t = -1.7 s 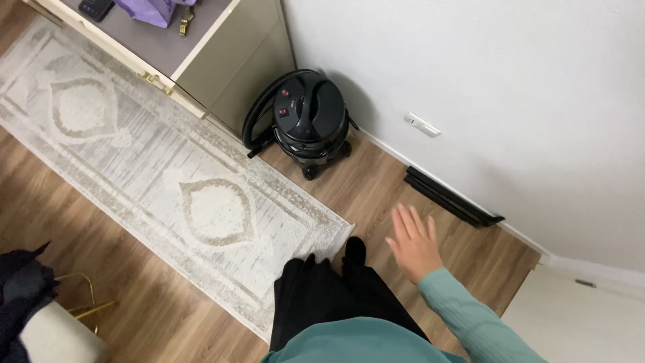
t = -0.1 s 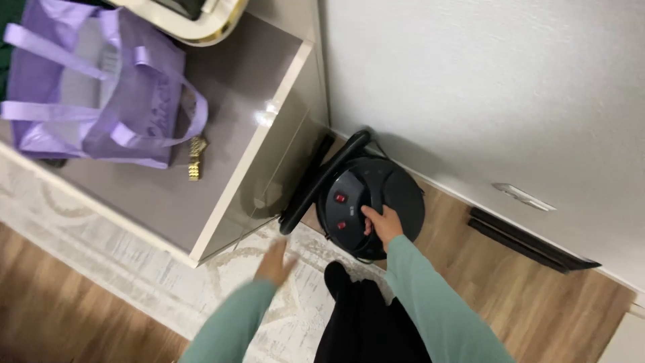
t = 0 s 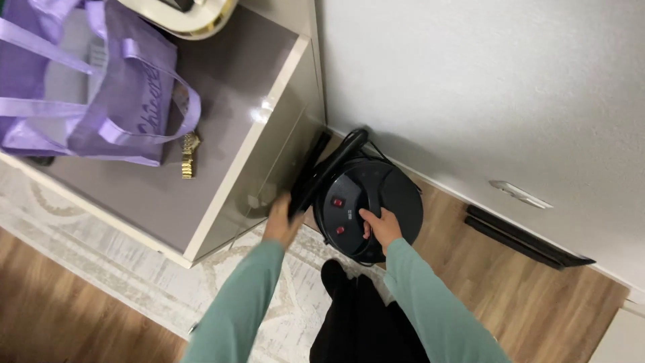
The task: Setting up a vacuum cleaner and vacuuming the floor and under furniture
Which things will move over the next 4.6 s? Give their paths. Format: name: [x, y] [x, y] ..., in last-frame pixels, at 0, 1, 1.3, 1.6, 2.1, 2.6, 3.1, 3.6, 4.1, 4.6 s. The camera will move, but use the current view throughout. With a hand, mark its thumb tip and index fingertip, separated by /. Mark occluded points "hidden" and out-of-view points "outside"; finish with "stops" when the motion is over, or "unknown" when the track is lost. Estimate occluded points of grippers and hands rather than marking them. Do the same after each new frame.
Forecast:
black canister vacuum cleaner: [369, 209] [376, 258] [382, 308] outside outside outside outside outside [297, 361] [300, 357]
black vacuum hose with handle: [322, 173] [326, 208] [313, 269] [282, 334] outside outside outside outside stops
left hand: [300, 220]/[290, 201] [325, 237]/[309, 238] [307, 306]/[297, 306] outside outside outside outside outside outside outside
right hand: [360, 212]/[367, 219] [368, 262]/[374, 269] [378, 304]/[388, 314] outside outside outside outside outside [353, 337]/[352, 330] outside/[352, 347]

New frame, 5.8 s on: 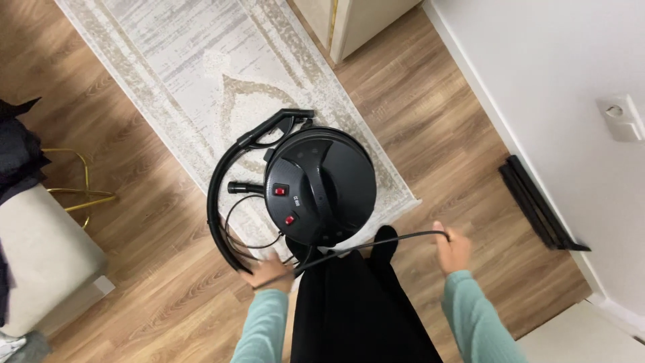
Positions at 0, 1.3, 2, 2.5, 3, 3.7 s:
black power cord with plug: [373, 243] [373, 240] [367, 267] [427, 251] [385, 231] [418, 271]
left hand: [286, 254]/[267, 240] [247, 216]/[247, 215] [346, 226]/[360, 225] [251, 233]/[248, 224] [394, 286]/[392, 295] [242, 263]/[239, 236]
right hand: [428, 225]/[435, 241] [413, 257]/[410, 242] [386, 242]/[381, 239] [458, 234]/[456, 246] [414, 226]/[387, 232] [431, 272]/[428, 257]

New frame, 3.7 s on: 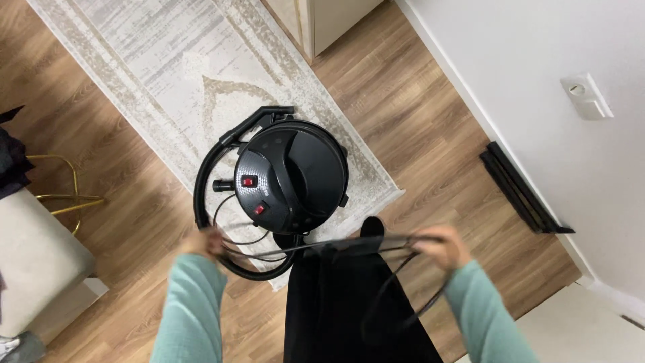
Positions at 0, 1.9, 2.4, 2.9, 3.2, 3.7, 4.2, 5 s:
black power cord with plug: [393, 257] [478, 251] [348, 270] [381, 285] [386, 306] [407, 258] [394, 234] [393, 197]
left hand: [224, 260]/[221, 234] [90, 220]/[94, 219] [379, 326]/[381, 329] [263, 242]/[292, 239] [337, 245]/[329, 249] [327, 289]/[332, 311] [311, 281]/[311, 297] [294, 276]/[297, 274]
right hand: [401, 256]/[399, 242] [478, 285]/[472, 273] [374, 238]/[358, 262] [398, 360]/[397, 358] [370, 357]/[385, 354] [396, 306]/[398, 281] [403, 259]/[395, 244] [405, 214]/[404, 216]

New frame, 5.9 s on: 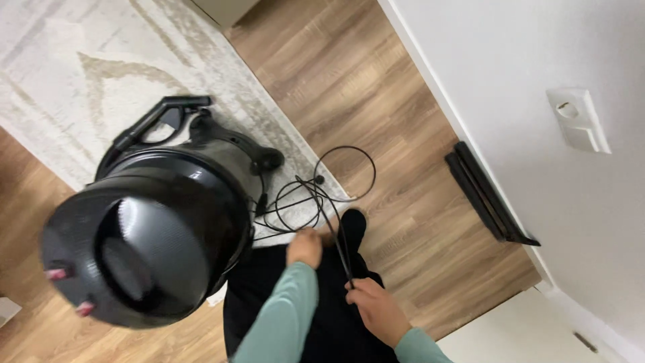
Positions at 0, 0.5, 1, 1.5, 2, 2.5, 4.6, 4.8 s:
black vacuum hose with handle: [126, 139] [126, 139] [126, 139] [126, 139] [126, 139] [126, 139] [129, 227] [122, 235]
black power cord with plug: [317, 200] [353, 200] [375, 206] [399, 184] [399, 183] [387, 183] hidden hidden
left hand: [317, 230]/[317, 236] [291, 207]/[284, 195] [380, 254]/[380, 260] [397, 249]/[393, 234] [367, 248]/[364, 233] [324, 273]/[324, 262] [233, 250]/[242, 244] [201, 283]/[207, 268]
right hand: [357, 297]/[350, 302] [458, 298]/[458, 302] [434, 258]/[430, 254] [532, 164]/[516, 166] [552, 118]/[533, 116] [563, 117]/[541, 114] unknown

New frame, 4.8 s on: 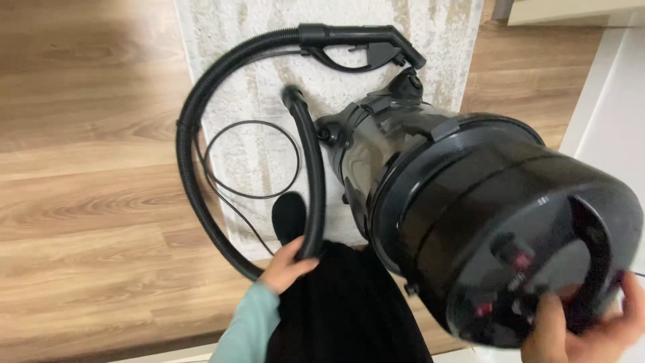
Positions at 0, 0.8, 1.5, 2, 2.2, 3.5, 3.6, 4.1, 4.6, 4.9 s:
black canister vacuum cleaner: hidden [505, 189] [499, 191] [508, 191] [505, 191] [481, 162] [480, 161] [511, 188] [546, 225] [546, 225]
black vacuum hose with handle: [185, 141] [183, 182] [153, 192] [138, 179] [137, 174] [139, 263] [131, 300] outside outside outside
left hand: [316, 268]/[317, 250] [349, 264]/[349, 243] [351, 238]/[345, 213] [358, 227]/[359, 202] [354, 219]/[355, 195] [274, 337]/[258, 345] outside outside outside outside

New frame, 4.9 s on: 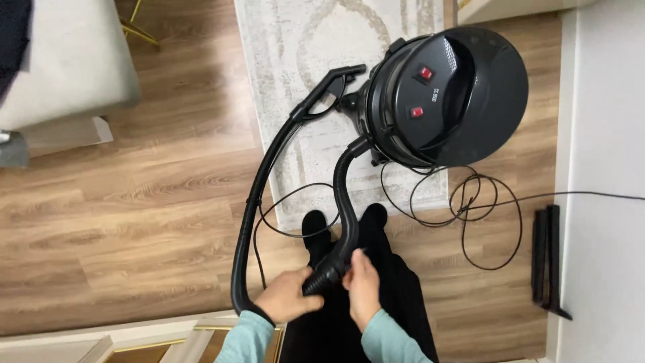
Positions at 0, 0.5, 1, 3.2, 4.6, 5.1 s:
black vacuum hose with handle: [242, 252] [213, 242] [228, 243] [204, 260] [320, 245] [477, 280]
left hand: [319, 300]/[312, 288] [286, 318]/[289, 293] [307, 325]/[297, 308] [178, 211]/[213, 191] [255, 192]/[278, 188] [515, 237]/[493, 211]
right hand: [362, 248]/[351, 257] [384, 177]/[373, 192] [350, 226]/[337, 235] unknown

